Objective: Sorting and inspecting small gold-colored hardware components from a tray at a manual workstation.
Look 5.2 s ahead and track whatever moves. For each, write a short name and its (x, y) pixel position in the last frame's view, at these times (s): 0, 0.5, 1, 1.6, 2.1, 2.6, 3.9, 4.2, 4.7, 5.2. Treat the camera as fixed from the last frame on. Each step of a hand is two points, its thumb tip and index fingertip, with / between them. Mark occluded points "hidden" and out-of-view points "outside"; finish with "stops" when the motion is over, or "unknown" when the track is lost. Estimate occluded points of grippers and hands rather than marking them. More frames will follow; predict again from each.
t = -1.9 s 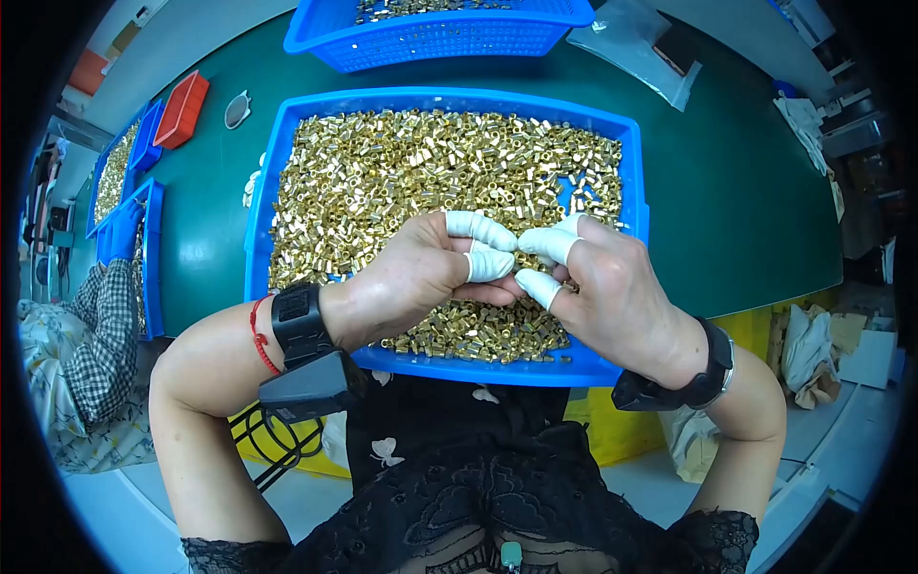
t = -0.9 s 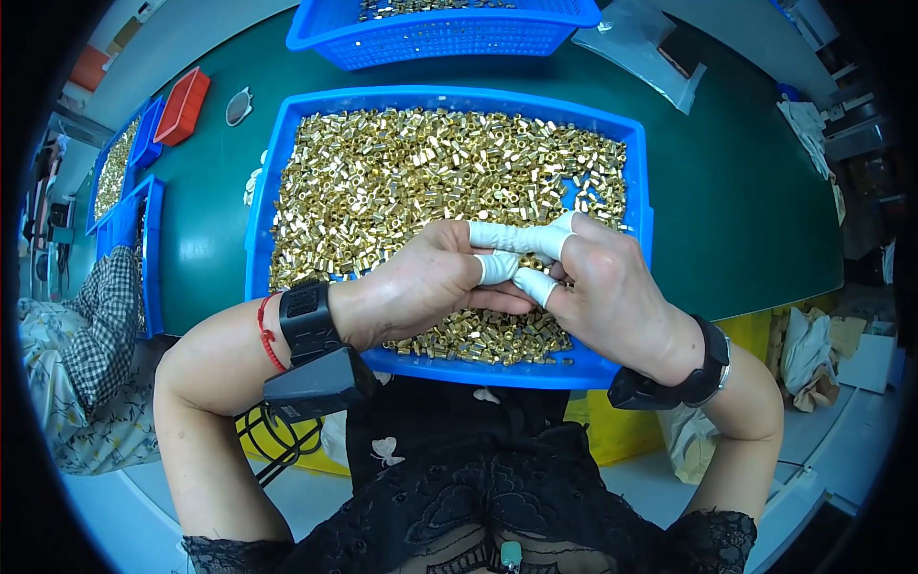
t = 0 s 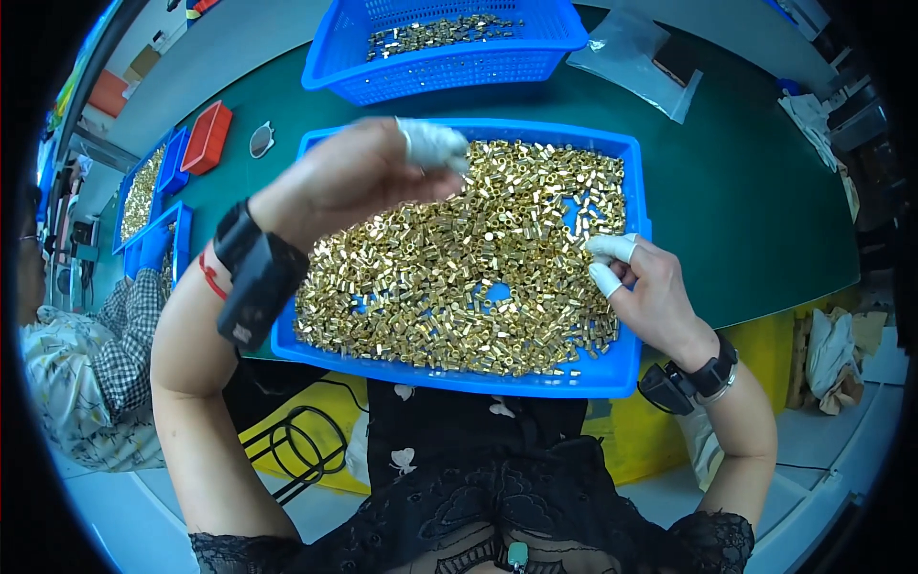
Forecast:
handful of small gold components: (469, 172) (411, 72) hidden hidden hidden hidden hidden hidden hidden hidden
left hand: (449, 148)/(459, 151) (412, 47)/(435, 53) (494, 205)/(500, 201) (490, 230)/(491, 220) (497, 230)/(499, 223) (495, 233)/(499, 226) (498, 243)/(514, 218) (424, 217)/(428, 201) (418, 227)/(422, 212) (448, 249)/(449, 237)
right hand: (600, 271)/(595, 245) (592, 266)/(585, 251) (596, 266)/(591, 252) (537, 221)/(533, 208) (540, 230)/(534, 213) (536, 233)/(532, 222) (522, 233)/(501, 234) (497, 142)/(486, 153) (507, 183)/(500, 174) (497, 245)/(502, 235)

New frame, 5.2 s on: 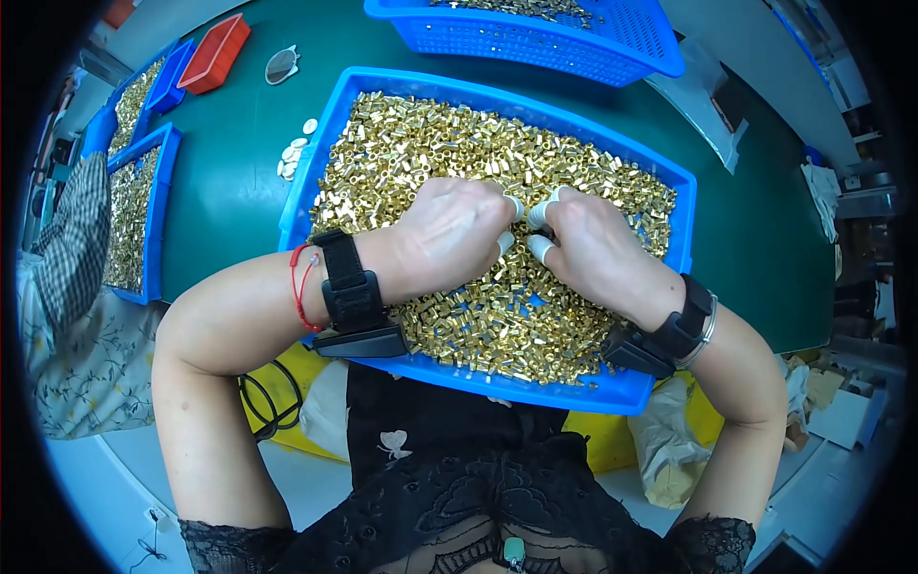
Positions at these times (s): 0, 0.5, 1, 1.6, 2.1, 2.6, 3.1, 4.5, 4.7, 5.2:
handful of small gold components: hidden hidden hidden hidden (528, 245) (551, 268) (543, 281) (586, 61) outside hidden
left hand: (495, 235)/(497, 221) (498, 231)/(499, 220) (496, 229)/(498, 223) (501, 229)/(507, 221) (489, 244)/(494, 235) (524, 274)/(520, 260) (515, 285)/(523, 268) (394, 184)/(389, 127) (399, 185)/(394, 126) (401, 185)/(399, 130)
right hand: (546, 243)/(553, 234) (540, 247)/(551, 234) (538, 247)/(558, 236) (543, 243)/(558, 234) (542, 253)/(542, 243) (549, 264)/(528, 253) (551, 273)/(525, 281) (592, 14)/(570, 24) outside (571, 199)/(565, 187)

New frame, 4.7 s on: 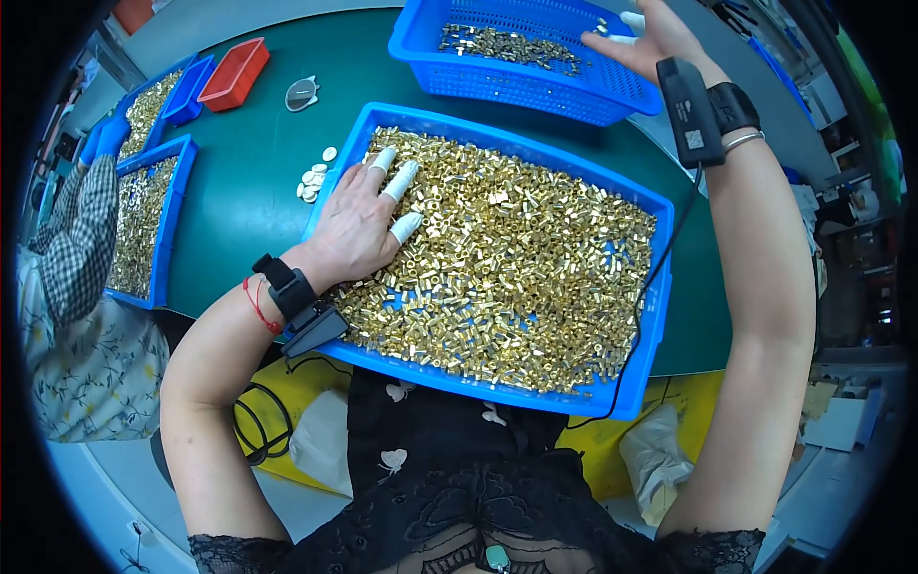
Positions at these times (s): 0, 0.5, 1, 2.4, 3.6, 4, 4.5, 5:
left hand: (414, 216)/(411, 163) (416, 216)/(415, 167) (476, 245)/(481, 232) (490, 235)/(493, 230) (480, 251)/(484, 249) (484, 254)/(485, 248) (479, 254)/(482, 251) (490, 268)/(498, 256)
right hand: outside/(602, 8) (565, 228)/(559, 218) (535, 245)/(531, 231) (530, 239)/(525, 225) (527, 251)/(521, 240) (529, 253)/(523, 242) (528, 254)/(522, 244) (533, 269)/(526, 260)

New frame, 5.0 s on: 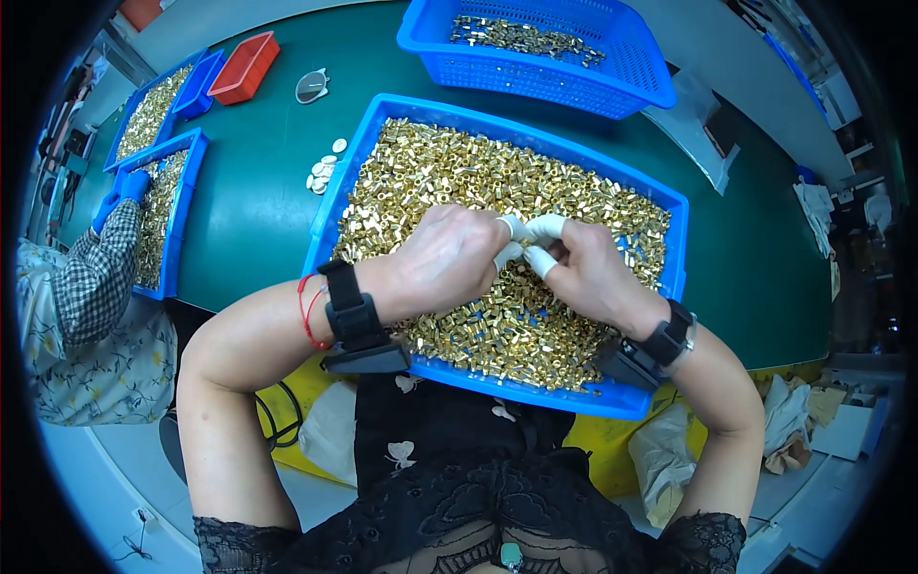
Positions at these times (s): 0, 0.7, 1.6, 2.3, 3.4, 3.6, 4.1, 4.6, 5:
handful of small gold components: (525, 244) (544, 291) (544, 290) (609, 139) hidden hidden hidden hidden hidden
left hand: (492, 255)/(501, 242) (519, 284)/(532, 269) (537, 299)/(546, 276) (406, 284)/(409, 267) (432, 309)/(434, 299) (495, 254)/(503, 236) (532, 222)/(543, 210) (539, 227)/(526, 224) (528, 207)/(533, 199)
right hand: (537, 257)/(530, 248) (554, 275)/(529, 267) (561, 288)/(539, 286) (602, 109)/(587, 110) (575, 234)/(564, 214) (567, 222)/(557, 199) (573, 229)/(579, 217) (571, 232)/(572, 213) (569, 232)/(571, 214)

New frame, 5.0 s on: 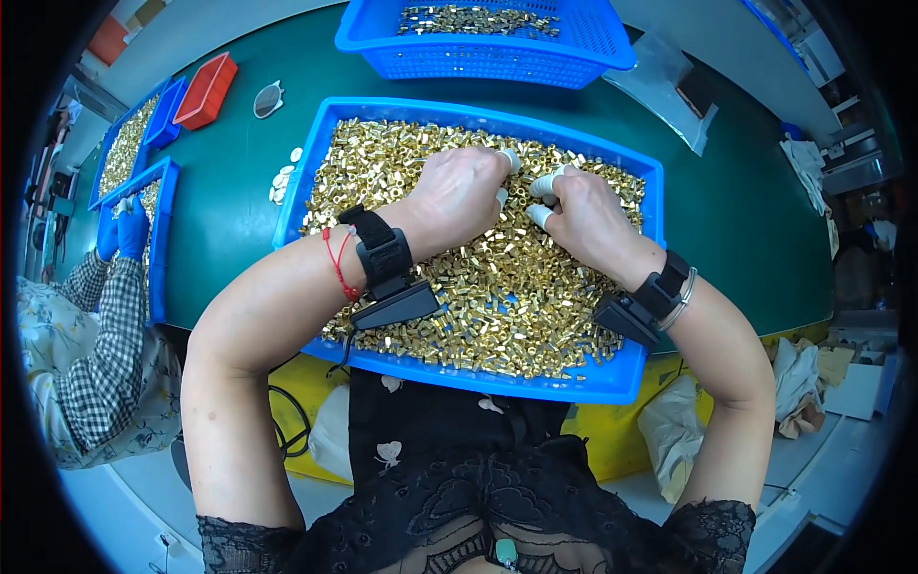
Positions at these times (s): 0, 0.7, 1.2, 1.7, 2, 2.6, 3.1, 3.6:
left hand: (490, 190)/(494, 181) (500, 192)/(503, 185) (496, 198)/(494, 196) (495, 199)/(496, 196) (500, 196)/(504, 191) (494, 201)/(495, 197) (504, 199)/(508, 191) (503, 203)/(510, 195)

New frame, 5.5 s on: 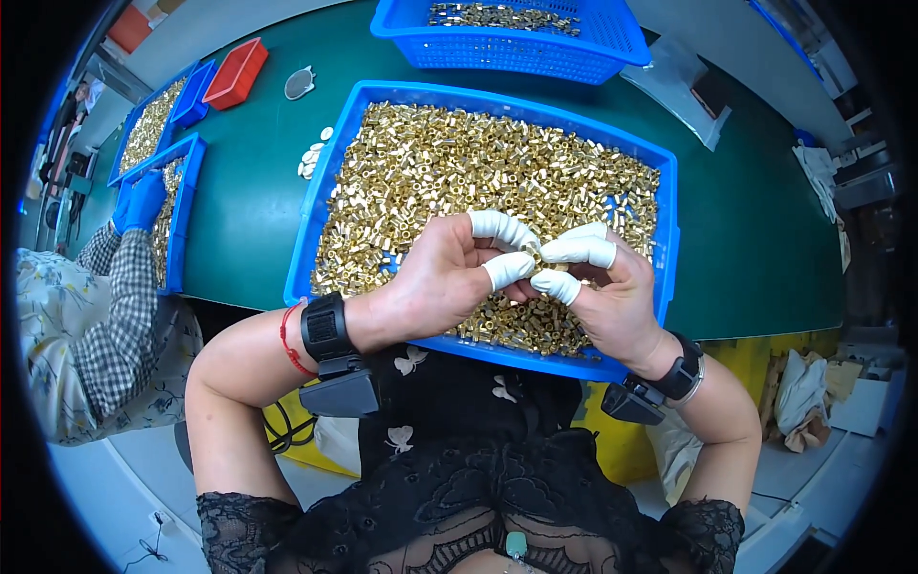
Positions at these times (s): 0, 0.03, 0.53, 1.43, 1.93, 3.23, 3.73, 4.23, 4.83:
handful of small gold components: (535, 255) (535, 256) (550, 256) (542, 260) (567, 249) hidden hidden hidden hidden
left hand: (528, 260)/(538, 246) (529, 260)/(538, 247) (537, 254)/(539, 245) (531, 268)/(527, 252) (480, 267)/(482, 240) (394, 238)/(399, 232) (431, 193)/(437, 189) (421, 219)/(425, 215) (439, 253)/(438, 249)
right hand: (543, 277)/(543, 249) (544, 277)/(543, 249) (561, 241)/(543, 231) (557, 248)/(531, 246) (568, 211)/(545, 220) (488, 200)/(478, 186) (476, 207)/(472, 192) (508, 213)/(503, 205) (494, 248)/(492, 240)

